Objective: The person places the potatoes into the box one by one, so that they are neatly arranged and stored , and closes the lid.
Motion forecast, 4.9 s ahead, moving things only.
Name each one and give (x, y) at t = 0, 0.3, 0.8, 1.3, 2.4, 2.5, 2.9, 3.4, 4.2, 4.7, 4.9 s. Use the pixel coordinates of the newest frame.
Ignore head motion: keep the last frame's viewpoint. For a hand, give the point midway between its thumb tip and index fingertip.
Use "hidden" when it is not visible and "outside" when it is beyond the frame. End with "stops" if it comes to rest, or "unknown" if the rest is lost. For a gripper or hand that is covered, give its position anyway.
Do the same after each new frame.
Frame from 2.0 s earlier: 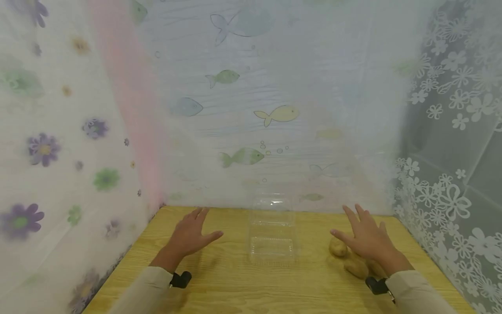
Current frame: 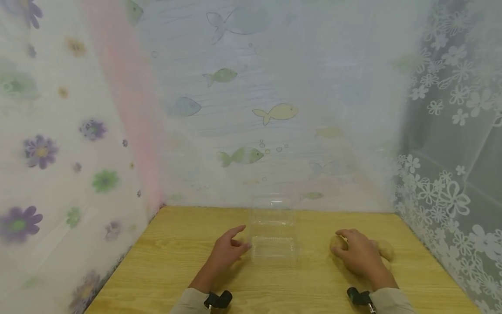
small yellow potato: (338, 245) (339, 245) (338, 244) (333, 241) (337, 245) (338, 245) (338, 245) (334, 240) (317, 232) (306, 228) (302, 228)
left hand: (246, 234) (245, 235) (246, 237) (244, 232) (247, 244) stops
right hand: (330, 240) (330, 242) (330, 243) (327, 240) (330, 242) (330, 242) (330, 241) (326, 237) (310, 230) (300, 226) (296, 225)

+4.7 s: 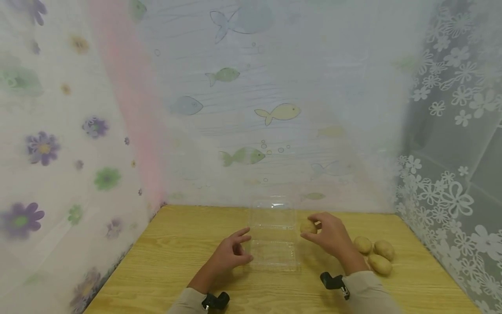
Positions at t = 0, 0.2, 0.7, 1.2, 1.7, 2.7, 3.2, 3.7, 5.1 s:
small yellow potato: (308, 229) (305, 228) (293, 228) (286, 231) (278, 234) (266, 237) (264, 241) (263, 243) (259, 244)
right hand: (302, 226) (298, 225) (287, 226) (278, 231) (272, 233) (260, 237) (258, 245) (260, 248) (260, 249)

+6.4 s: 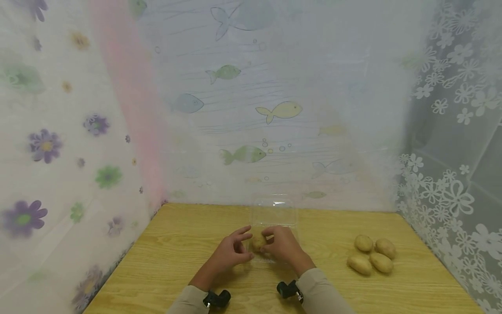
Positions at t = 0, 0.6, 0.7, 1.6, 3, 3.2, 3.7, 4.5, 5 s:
left hand: (251, 243) (249, 236) (249, 236) (251, 244) (255, 253) (255, 253) stops
right hand: (258, 242) (261, 232) (264, 232) (301, 229) (355, 230) (358, 231) (362, 234) stops

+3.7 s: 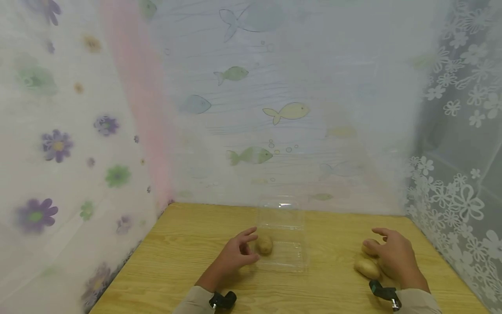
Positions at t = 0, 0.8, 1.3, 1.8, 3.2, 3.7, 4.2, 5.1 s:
small yellow potato: (369, 248) (369, 248) (368, 246) (369, 246) (370, 246) (370, 244) (370, 242) (354, 225)
right hand: (364, 234) (363, 237) (362, 237) (363, 239) (364, 240) (363, 239) (364, 237) (346, 223)

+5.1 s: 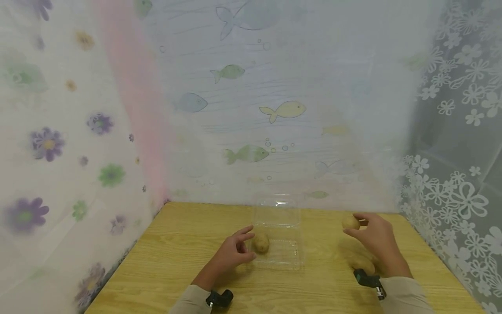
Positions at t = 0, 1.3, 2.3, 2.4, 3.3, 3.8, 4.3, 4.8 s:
small yellow potato: (351, 224) (314, 220) (291, 223) (289, 225) (277, 232) (274, 238) stops
right hand: (344, 222) (309, 219) (286, 223) (284, 224) (272, 233) (270, 237) stops

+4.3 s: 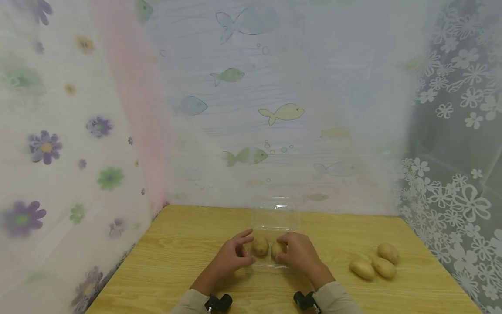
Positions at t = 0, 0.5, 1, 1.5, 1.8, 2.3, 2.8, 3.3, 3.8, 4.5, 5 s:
clear plastic box with hinged lid: (277, 241) (277, 241) (277, 241) (277, 240) (276, 240) (276, 240) (274, 235) (274, 235) (276, 240) (287, 256) (287, 256)
small yellow potato: (278, 250) (279, 250) (277, 248) (277, 247) (276, 246) (276, 246) (273, 241) (274, 241) (277, 246) (287, 263) (287, 263)
left hand: (253, 246) (253, 247) (253, 246) (253, 246) (253, 246) (253, 246) (251, 240) (251, 240) (252, 245) (260, 265) (261, 265)
right hand: (274, 250) (276, 248) (275, 246) (276, 245) (275, 245) (276, 245) (273, 240) (273, 240) (275, 242) (302, 250) (319, 243)

